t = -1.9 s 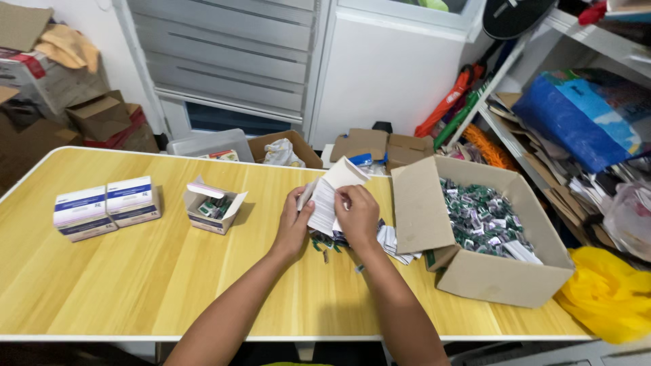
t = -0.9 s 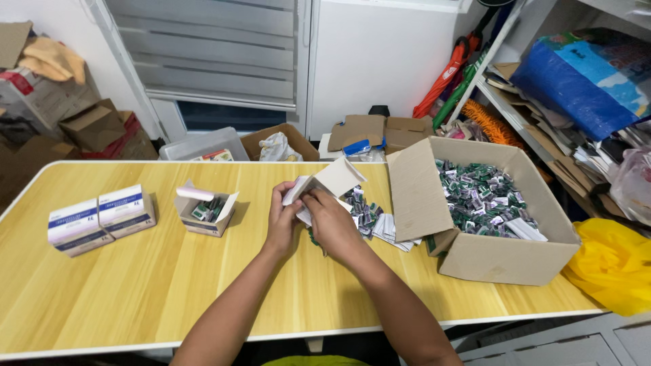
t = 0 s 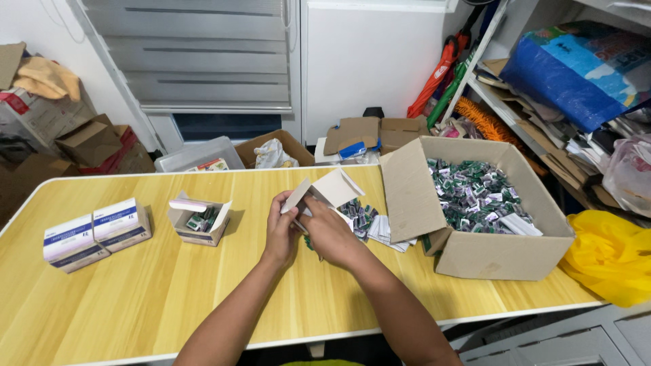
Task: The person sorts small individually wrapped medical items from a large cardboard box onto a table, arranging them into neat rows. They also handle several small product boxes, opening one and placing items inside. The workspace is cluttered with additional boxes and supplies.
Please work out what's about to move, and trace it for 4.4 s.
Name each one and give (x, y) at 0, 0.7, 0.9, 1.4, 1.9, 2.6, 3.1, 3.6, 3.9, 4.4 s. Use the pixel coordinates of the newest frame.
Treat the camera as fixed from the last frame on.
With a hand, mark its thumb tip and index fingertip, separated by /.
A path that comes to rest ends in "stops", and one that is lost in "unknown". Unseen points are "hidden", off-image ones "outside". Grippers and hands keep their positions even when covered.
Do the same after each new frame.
small white and blue product box with open lid: (313, 198) (285, 193) (283, 196) (270, 191) stops
stack of folded white leaflets: hidden (281, 200) (279, 204) (267, 201) stops
left hand: (294, 209)/(293, 195) (260, 192)/(267, 186) (262, 192)/(258, 190) (307, 214)/(306, 201) (309, 236)/(311, 228) (276, 239)/(281, 241) (280, 260)/(282, 247) (281, 227)/(278, 228) (291, 230)/(294, 227) (296, 228)/(297, 227)
right hand: (308, 227)/(296, 217) (327, 194)/(316, 189) (337, 186)/(328, 181) (335, 209)/(329, 207) (331, 217)/(323, 209) (314, 233)/(309, 228) (306, 247)/(300, 240) (318, 214)/(314, 213) (311, 219)/(302, 218) (317, 226)/(314, 220)

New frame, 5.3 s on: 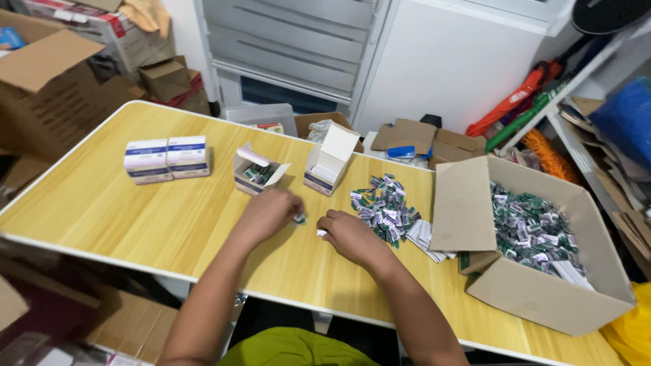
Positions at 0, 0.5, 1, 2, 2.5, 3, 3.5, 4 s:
left hand: (293, 213)/(297, 212) (256, 220)/(259, 219) (290, 216)/(289, 218) (285, 213)/(284, 213) (284, 223)/(289, 220) (281, 212)/(281, 210) (281, 235)/(283, 223) (273, 229)/(278, 221)
right hand: (322, 238)/(320, 229) (298, 243)/(299, 231) (306, 234)/(305, 231) (304, 239)/(305, 237) (306, 238)/(305, 232) (305, 237)/(306, 234) (306, 236)/(307, 233) (300, 239)/(299, 232)

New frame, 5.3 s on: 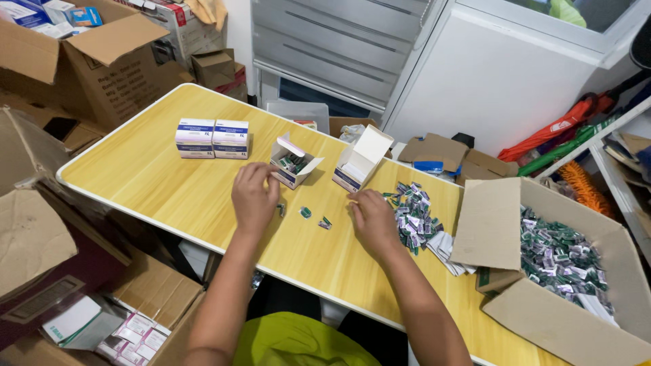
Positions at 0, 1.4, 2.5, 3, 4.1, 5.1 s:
wrapped green capsule: (324, 224) (324, 224) (324, 224) (328, 223) (301, 206) (301, 206)
left hand: (271, 175)/(274, 169) (281, 212)/(276, 196) (290, 201)/(292, 200) (273, 206)/(272, 198) (275, 198)/(277, 194) (372, 214)/(368, 214)
right hand: (353, 204)/(351, 199) (338, 218)/(339, 214) (339, 221)/(339, 218) (335, 220)/(334, 217) (324, 198)/(324, 194) (391, 205)/(390, 202)

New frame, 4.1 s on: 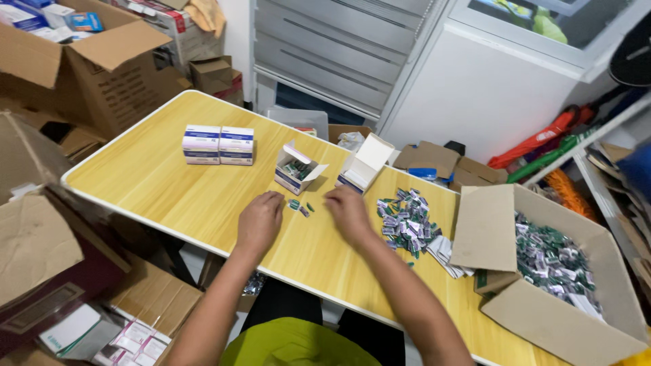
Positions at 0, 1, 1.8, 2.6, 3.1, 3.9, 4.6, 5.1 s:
left hand: (281, 202)/(283, 198) (374, 217)/(371, 218) (351, 210)/(352, 207) (346, 213)/(350, 209) (346, 217)/(348, 209) (268, 214)/(266, 208) (269, 215)/(269, 206) (287, 201)/(291, 195)
right hand: (328, 203)/(328, 198) (392, 210)/(391, 206) (391, 204)/(390, 200) (363, 221)/(364, 216) (368, 219)/(368, 215) (360, 215)/(359, 212) stops

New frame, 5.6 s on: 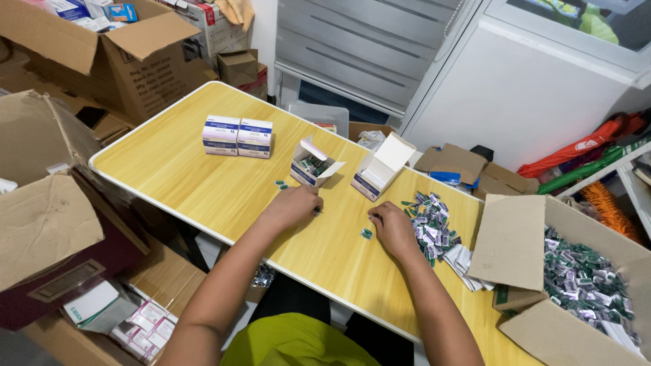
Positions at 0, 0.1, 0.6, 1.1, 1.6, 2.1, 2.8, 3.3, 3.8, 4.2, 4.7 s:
wrapped green capsule: (366, 234) (366, 234) (366, 234) (366, 234) (366, 234) (311, 213) (312, 215) (312, 215) (312, 215) (312, 215) (304, 207)
left hand: (314, 212)/(317, 211) (307, 217)/(309, 215) (292, 225)/(292, 221) (306, 221)/(302, 220) (317, 205)/(317, 208) (349, 229)/(350, 224) (272, 200)/(270, 195) (281, 187)/(280, 182) (297, 215)/(296, 206) (297, 212)/(294, 210) (302, 204)/(301, 202)
right hand: (372, 219)/(371, 214) (369, 218)/(370, 213) (307, 215)/(308, 211) (381, 219)/(379, 213) (392, 226)/(390, 220) (372, 236)/(373, 231) (349, 240)/(350, 235) (350, 240)/(351, 235) (350, 241)/(351, 236) (349, 241)/(350, 237) (361, 236)/(360, 231)

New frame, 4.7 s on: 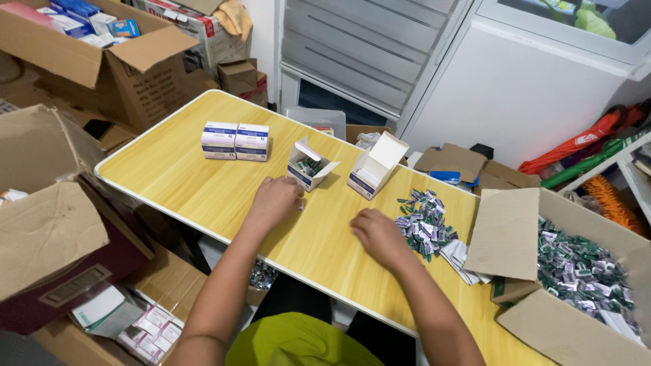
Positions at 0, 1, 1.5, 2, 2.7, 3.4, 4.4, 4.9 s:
left hand: (298, 201)/(297, 199) (382, 231)/(383, 229) (380, 230)/(382, 226) (380, 228)/(381, 227) (379, 226)/(379, 224) (381, 212)/(380, 206) (367, 220)/(372, 207) (365, 218)/(366, 213)
right hand: (356, 230)/(355, 226) (395, 224)/(394, 221) (393, 225)/(392, 223) (397, 223)/(393, 220) (414, 213)/(411, 206) (404, 207)/(401, 201) (392, 214)/(393, 210) (386, 229)/(384, 223)

